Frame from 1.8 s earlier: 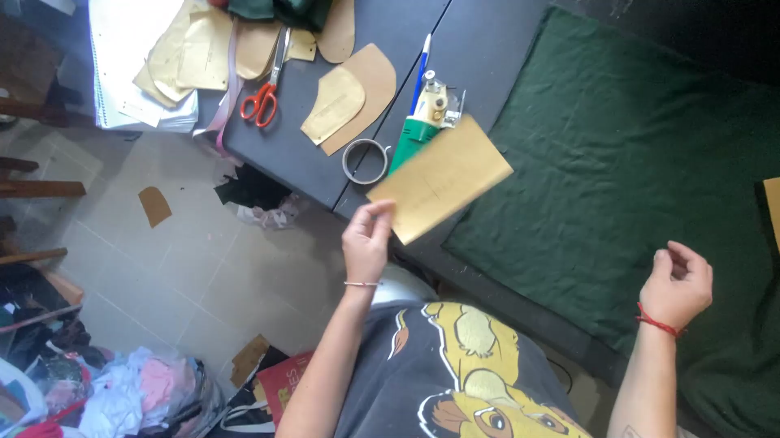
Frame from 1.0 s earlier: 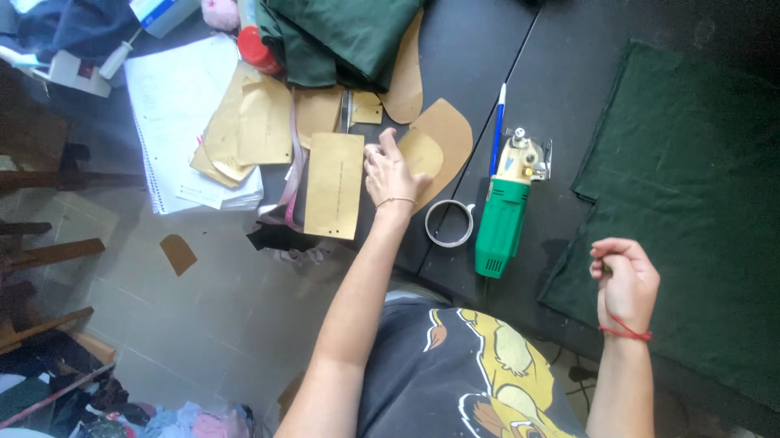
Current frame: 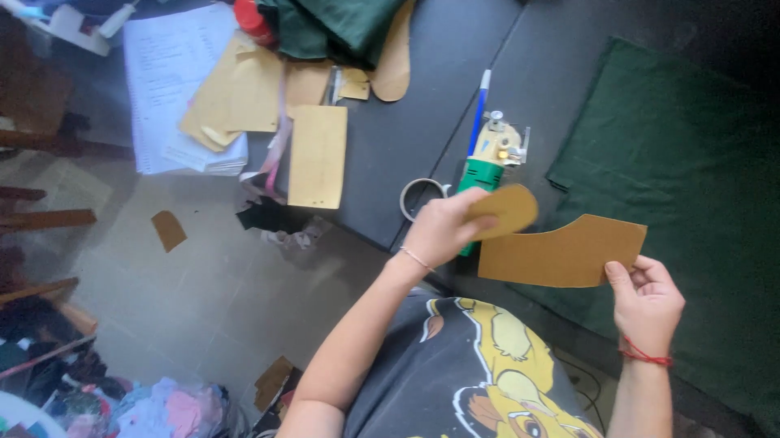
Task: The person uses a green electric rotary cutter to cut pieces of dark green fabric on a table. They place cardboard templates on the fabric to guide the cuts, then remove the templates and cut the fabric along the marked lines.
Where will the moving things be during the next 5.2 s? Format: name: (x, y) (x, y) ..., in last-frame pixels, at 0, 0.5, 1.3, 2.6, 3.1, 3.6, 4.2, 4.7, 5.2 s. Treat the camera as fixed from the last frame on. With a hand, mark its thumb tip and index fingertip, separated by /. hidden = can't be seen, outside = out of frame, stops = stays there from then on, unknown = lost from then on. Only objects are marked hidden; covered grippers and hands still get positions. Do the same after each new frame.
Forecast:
brown curved cardboard template: (563, 257) (591, 287) (607, 294) (607, 294) (607, 294) (607, 294) (607, 294) (638, 302) (680, 316)
small rounded yellow cardboard template: (503, 211) (431, 182) (404, 140) stops
long rectangular yellow cardboard template: (210, 103) (210, 103) (210, 103) (212, 107) (170, 66) (443, 127) (499, 153) (595, 235) (608, 235)
yellow curved cardboard template with concave edge: hidden hidden hidden (236, 98) (192, 87) (471, 133) (678, 199) (734, 255) (734, 255)
yellow cardboard template with rounded end: hidden hidden hidden (250, 64) (223, 62) (243, 92) stops
left hand: (494, 220)/(490, 202) (441, 185)/(421, 166) (223, 135)/(206, 125) (202, 138)/(180, 133) (148, 86)/(138, 88) (387, 162)/(375, 152) (461, 208)/(456, 186) (560, 266)/(565, 243) (569, 274)/(574, 236)
right hand: (610, 266)/(623, 256) (634, 308)/(657, 299) (553, 245)/(562, 231) (530, 249)/(533, 238) (518, 239)/(521, 229) (446, 211)/(463, 177) (655, 229)/(670, 229) (618, 287)/(668, 283) (691, 313)/(711, 304)

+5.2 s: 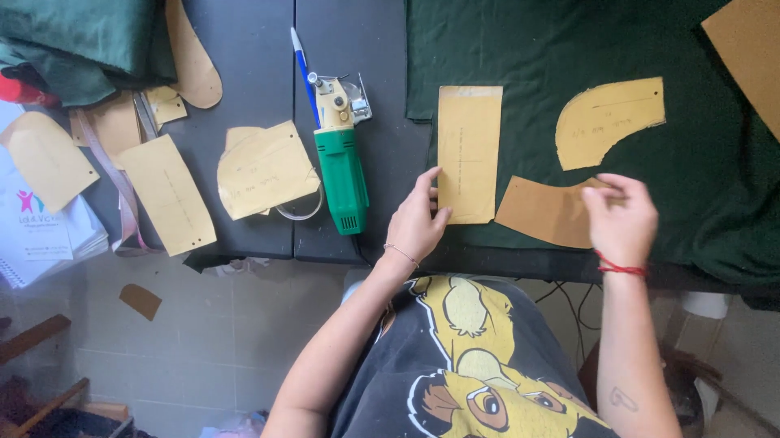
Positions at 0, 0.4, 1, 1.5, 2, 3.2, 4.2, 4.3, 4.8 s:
small bright green chalk: hidden hidden hidden (531, 121) (434, 178) (455, 57) (490, 216) (492, 220) (513, 224)
left hand: (448, 210)/(439, 169) (436, 202)/(435, 172) (435, 190)/(438, 157) (471, 189)/(490, 115) (494, 223)/(493, 221) (486, 187)/(488, 177) (476, 205)/(496, 115) (477, 208)/(497, 115) (481, 217)/(495, 124)
right hand: (585, 193)/(599, 177) (504, 181)/(513, 160) (511, 177)/(516, 160) (513, 117)/(525, 110) (433, 177)/(420, 164) (451, 55)/(452, 49) (496, 211)/(500, 213) (498, 223)/(501, 223) (513, 228)/(517, 223)

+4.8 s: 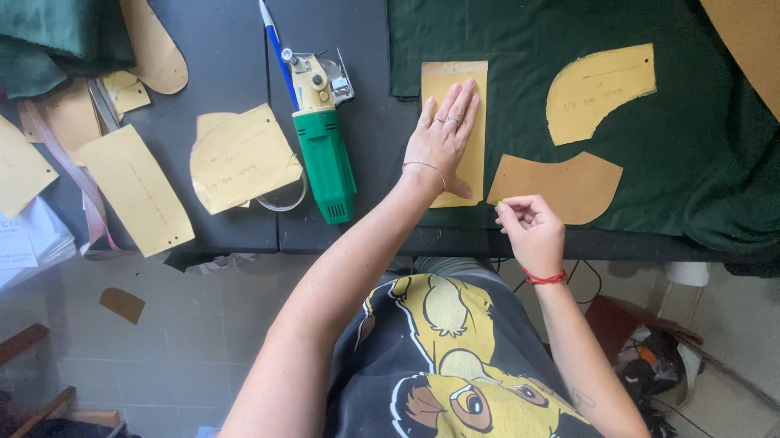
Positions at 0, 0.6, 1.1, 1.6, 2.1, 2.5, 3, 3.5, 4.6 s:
long rectangular yellow cardboard template: (453, 134) (453, 134) (453, 134) (453, 134) (452, 110) (234, 23) (164, 72) stops
green electric rotary cutter: (322, 137) (322, 137) (322, 137) (322, 137) (322, 137) (322, 137) (322, 128) (462, 310) (441, 205)
small bright green chalk: (501, 203) (437, 217) (473, 216) (521, 209) (582, 185) (631, 165) stops
left hand: (468, 198)/(478, 98) (462, 205)/(479, 110) (425, 191)/(482, 112) (447, 221)/(477, 169) (432, 175)/(442, 184) (238, 124)/(249, 123) (255, 203)/(261, 203) (394, 217)/(383, 220) (386, 213)/(384, 215)
right hand: (501, 208)/(505, 201) (439, 218)/(444, 213) (475, 220)/(479, 214) (519, 209)/(525, 211) (614, 171)/(618, 164) (347, 191)/(357, 156) (301, 167)/(329, 112) (427, 329)/(445, 304) (394, 215)/(431, 201)

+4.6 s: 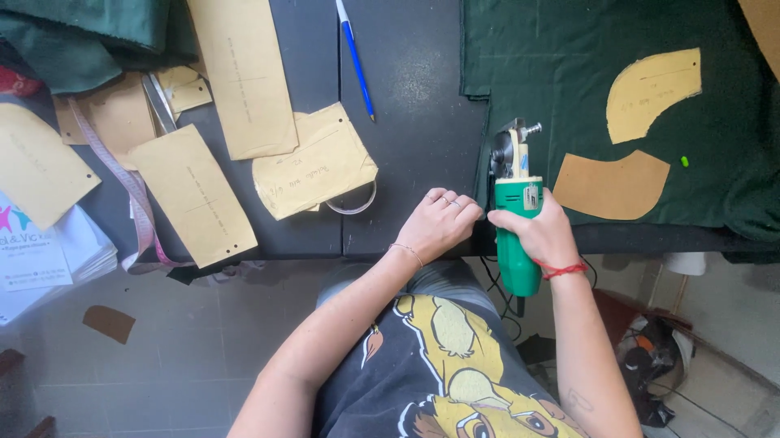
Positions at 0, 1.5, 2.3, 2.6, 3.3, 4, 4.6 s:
green electric rotary cutter: (518, 204) (576, 294) (580, 249) (582, 210) (595, 109) (633, 44) (580, 32)
left hand: (472, 214)/(469, 216) (527, 205)/(543, 191) (521, 225)/(518, 220) (521, 222)/(521, 217) (529, 209)/(532, 203) (507, 205)/(521, 208) (503, 213)/(519, 208)
right hand: (486, 216)/(515, 201) (554, 309)/(574, 289) (558, 261)/(579, 243) (556, 223)/(576, 207) (556, 129)/(577, 116) (660, 78)/(637, 43) (611, 65)/(588, 30)

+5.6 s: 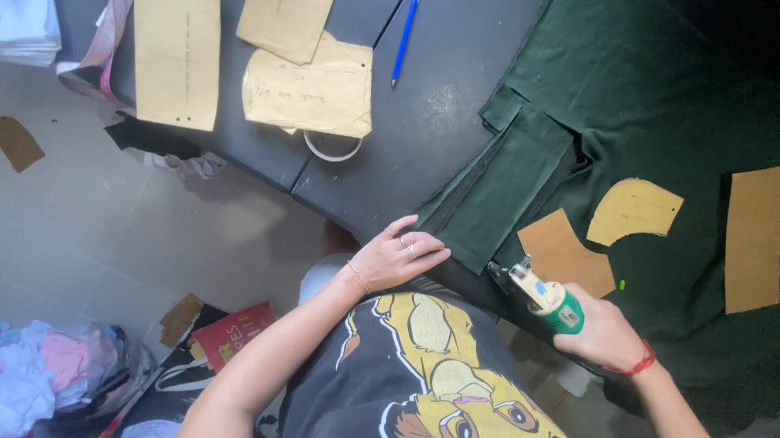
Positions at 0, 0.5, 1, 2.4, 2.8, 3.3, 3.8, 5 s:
green electric rotary cutter: (551, 302) (537, 288) (540, 286) (499, 256) (484, 250) (520, 285) (549, 280) (545, 298)
rectangular dark green fabric piece: (506, 189) (506, 189) (506, 189) (506, 189) (506, 189) (506, 189) (506, 189) outside
thin dark green fabric scrap strip: (461, 178) (461, 178) (461, 178) (461, 178) (461, 178) (461, 178) (461, 178) (310, 63)
left hand: (435, 260)/(443, 257) (433, 264)/(448, 259) (455, 278)/(469, 270) (421, 263)/(428, 254) (418, 264)/(427, 257) (423, 266)/(432, 275) (351, 243)/(348, 260) unknown
right hand: (551, 342)/(552, 296) (532, 325)/(542, 284) (535, 324)/(544, 283) (499, 293)/(507, 252) (490, 289)/(496, 250) (499, 317)/(525, 274) (517, 305)/(553, 273) (506, 305)/(537, 299)

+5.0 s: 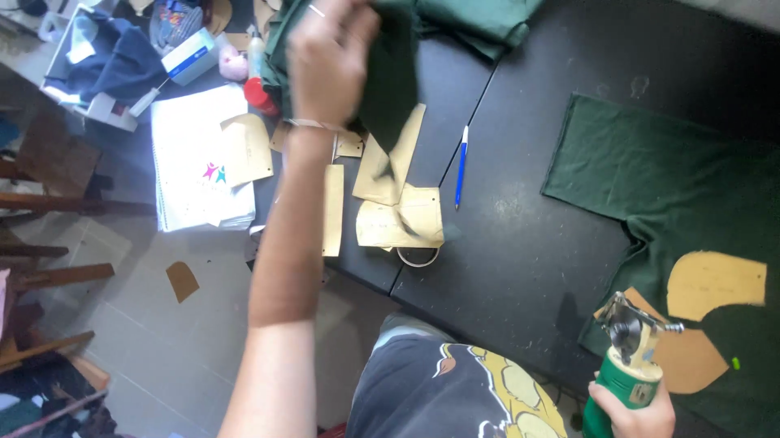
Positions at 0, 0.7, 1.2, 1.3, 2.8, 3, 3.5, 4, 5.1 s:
green electric rotary cutter: (629, 371) (611, 378) (586, 362) (575, 355) (586, 332) (596, 348) (569, 337) (544, 308) outside
rectangular dark green fabric piece: (388, 79) (554, 171) (478, 300) (482, 301) hidden hidden hidden hidden hidden
thin dark green fabric scrap strip: (400, 207) (440, 153) (496, 207) (496, 207) (496, 207) (496, 207) (484, 229) hidden hidden
left hand: (368, 15)/(366, 2) (543, 210)/(562, 211) (448, 299)/(454, 296) (456, 299)/(462, 294) unknown
right hand: (591, 381)/(623, 374) (579, 380)/(613, 369) (564, 389)/(589, 363) (559, 385)/(580, 355) (559, 346)/(577, 322) (568, 363)/(587, 347) (542, 353)/(570, 334) (518, 324)/(550, 309) outside

